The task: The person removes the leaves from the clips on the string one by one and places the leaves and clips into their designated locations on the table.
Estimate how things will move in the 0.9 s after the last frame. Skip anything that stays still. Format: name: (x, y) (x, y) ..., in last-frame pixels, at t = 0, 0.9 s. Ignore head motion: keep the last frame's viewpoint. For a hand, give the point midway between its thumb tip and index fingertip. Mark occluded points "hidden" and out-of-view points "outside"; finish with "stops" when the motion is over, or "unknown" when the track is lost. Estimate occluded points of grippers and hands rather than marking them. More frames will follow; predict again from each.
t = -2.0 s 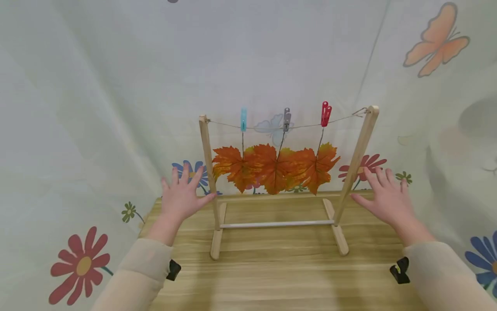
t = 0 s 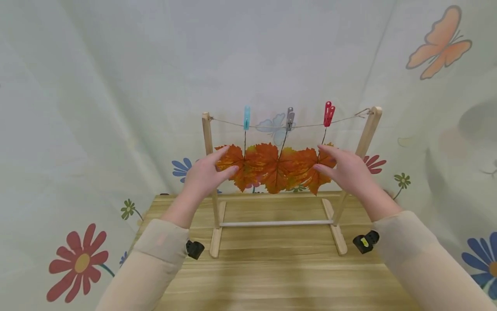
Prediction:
left hand: (229, 157) (230, 139)
right hand: (310, 157) (290, 156)

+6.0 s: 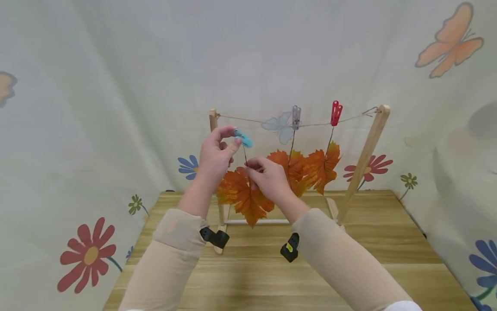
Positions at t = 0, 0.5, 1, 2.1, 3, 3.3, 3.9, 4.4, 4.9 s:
light blue clothespin: (243, 138) (225, 158) (219, 175) (216, 237) (222, 250) (225, 250) (227, 251) (228, 255) (234, 259)
orange maple leaf: (248, 195) (251, 213) (263, 222) (302, 248) (307, 263) (307, 263) (307, 264) stops
left hand: (235, 135) (216, 152) (210, 170) (205, 233) (214, 244) (215, 245) (217, 248) (219, 254) (224, 257)
right hand: (239, 167) (241, 185) (255, 196) (321, 225) (329, 247) (330, 247) (329, 249) stops

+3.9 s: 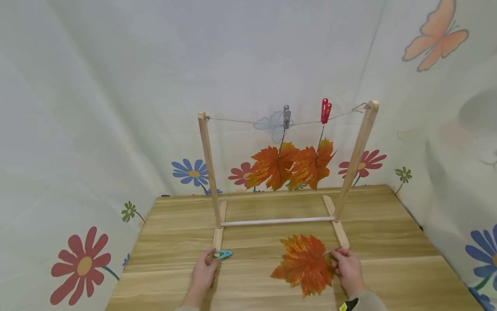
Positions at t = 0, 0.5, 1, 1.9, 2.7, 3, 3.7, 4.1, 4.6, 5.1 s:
light blue clothespin: (223, 255) (224, 259) (230, 263) stops
left hand: (213, 251) (216, 258) (221, 261) (222, 260) (221, 238) (224, 226) (232, 203) (233, 192) (236, 177) (238, 165)
right hand: (326, 248) (324, 249) (324, 249) (325, 248) (328, 244) (329, 233) (329, 211) (329, 201) (328, 189) (327, 175)

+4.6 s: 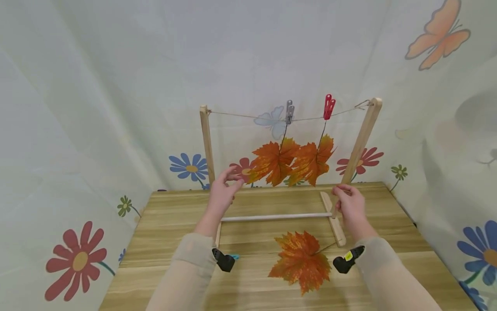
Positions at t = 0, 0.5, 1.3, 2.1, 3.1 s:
left hand: (236, 172) (238, 161) (242, 146) (251, 126) (268, 110)
right hand: (327, 186) (327, 172) (321, 156) (307, 140) (286, 132)

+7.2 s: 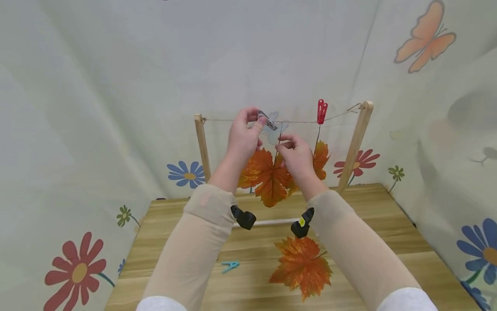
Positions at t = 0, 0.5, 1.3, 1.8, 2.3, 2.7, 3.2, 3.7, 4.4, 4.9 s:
gray clothespin: (268, 121) (262, 134) (257, 151) (256, 161) (252, 169) (251, 176) (253, 184) (249, 197) (248, 213) (247, 224)
orange maple leaf: (269, 178) (266, 183) (265, 191) (262, 197) (258, 207) (260, 215) (264, 219) (266, 227) (273, 241) (276, 247)
left hand: (258, 114) (253, 129) (249, 146) (247, 154) (242, 162) (242, 168) (244, 178) (241, 190) (239, 209) (239, 220)
right hand: (272, 141) (270, 147) (272, 157) (269, 164) (264, 174) (270, 182) (275, 186) (279, 196) (288, 208) (293, 216)

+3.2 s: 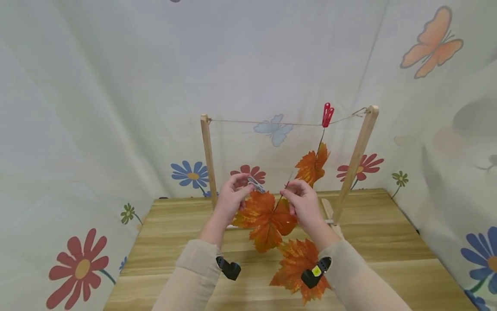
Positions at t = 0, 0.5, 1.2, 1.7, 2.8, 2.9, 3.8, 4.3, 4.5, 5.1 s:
gray clothespin: (256, 185) (252, 198) (251, 215) (249, 225) (244, 248) (243, 251) (239, 266) (238, 269) stops
orange maple leaf: (266, 220) (269, 229) (275, 242) (278, 249) (285, 253) (286, 253) (289, 256) stops
left hand: (248, 179) (244, 191) (242, 210) (241, 221) (236, 244) (235, 245) (233, 259) (231, 264) stops
right hand: (278, 188) (283, 198) (291, 210) (296, 218) (306, 226) (307, 227) (309, 229) stops

